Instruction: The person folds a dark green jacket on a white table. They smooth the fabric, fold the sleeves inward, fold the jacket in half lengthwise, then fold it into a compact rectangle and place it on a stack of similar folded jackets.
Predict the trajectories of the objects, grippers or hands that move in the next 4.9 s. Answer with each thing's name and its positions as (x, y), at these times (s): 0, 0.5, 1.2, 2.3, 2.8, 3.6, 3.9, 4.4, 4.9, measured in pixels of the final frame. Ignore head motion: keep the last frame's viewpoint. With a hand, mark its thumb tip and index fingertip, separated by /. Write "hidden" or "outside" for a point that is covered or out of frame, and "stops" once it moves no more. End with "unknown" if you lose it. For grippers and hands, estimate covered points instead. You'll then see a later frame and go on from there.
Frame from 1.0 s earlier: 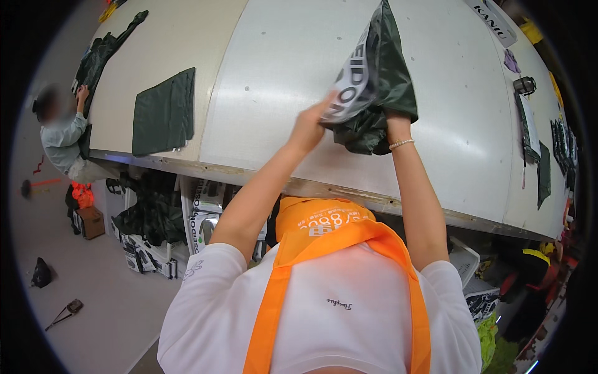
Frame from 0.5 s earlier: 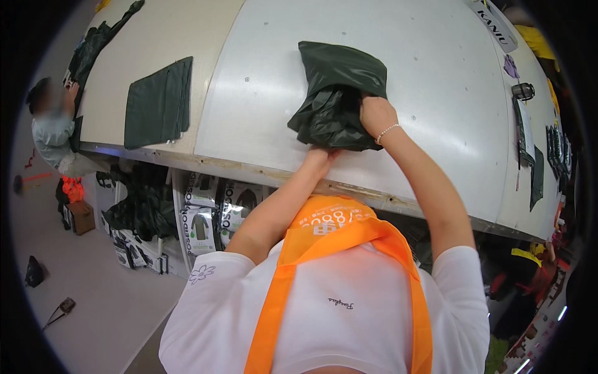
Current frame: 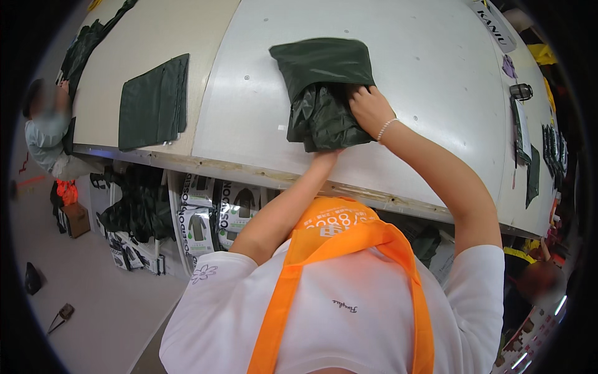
dark green pouch with printed front: (324, 69) (333, 79) (332, 74) (337, 72) (358, 80) (359, 93) (365, 100) (371, 107) (375, 118)
folded dark green jacket: (324, 120) (330, 132) (330, 125) (386, 94) (401, 103) (385, 132) (379, 135) (377, 139) (402, 137)
left hand: (330, 120)/(333, 113) (336, 131)/(347, 132) (333, 135)/(346, 136) (356, 102)/(384, 86) (379, 115)/(397, 98) (367, 140)/(381, 133) (381, 134)/(395, 129) (396, 127)/(406, 120) (372, 164)/(384, 153)
right hand: (357, 109)/(354, 102) (320, 75)/(323, 59) (320, 83)/(322, 74) (359, 124)/(354, 136) (372, 134)/(373, 130) (396, 152)/(400, 150) (360, 165)/(360, 161) (371, 164)/(369, 163) (380, 174)/(378, 173)

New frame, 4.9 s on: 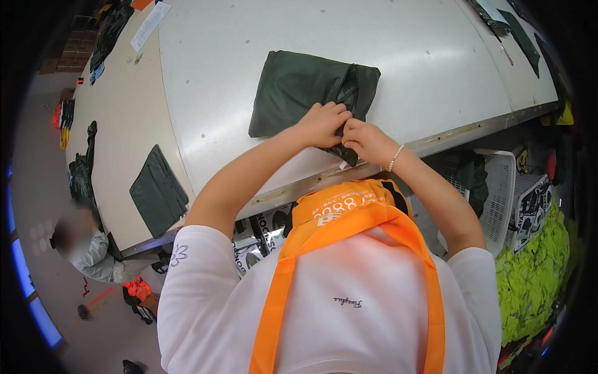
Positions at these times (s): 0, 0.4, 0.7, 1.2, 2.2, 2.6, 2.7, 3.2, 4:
dark green pouch with printed front: (310, 97) (308, 117) (309, 121) (314, 126) (321, 132) stops
left hand: (340, 137)/(345, 121) (349, 146)/(346, 129) (348, 132)/(347, 118) (349, 124)/(345, 99) (326, 79)/(324, 83) (327, 75)/(322, 81) (328, 73)/(321, 80) stops
right hand: (347, 144)/(345, 144) (363, 148)/(362, 147) (356, 138)/(357, 129) (347, 107)/(349, 101) (332, 76)/(332, 79) (349, 95)/(348, 93) (348, 91)/(346, 84) (338, 81)/(334, 77) (334, 71)/(335, 72)

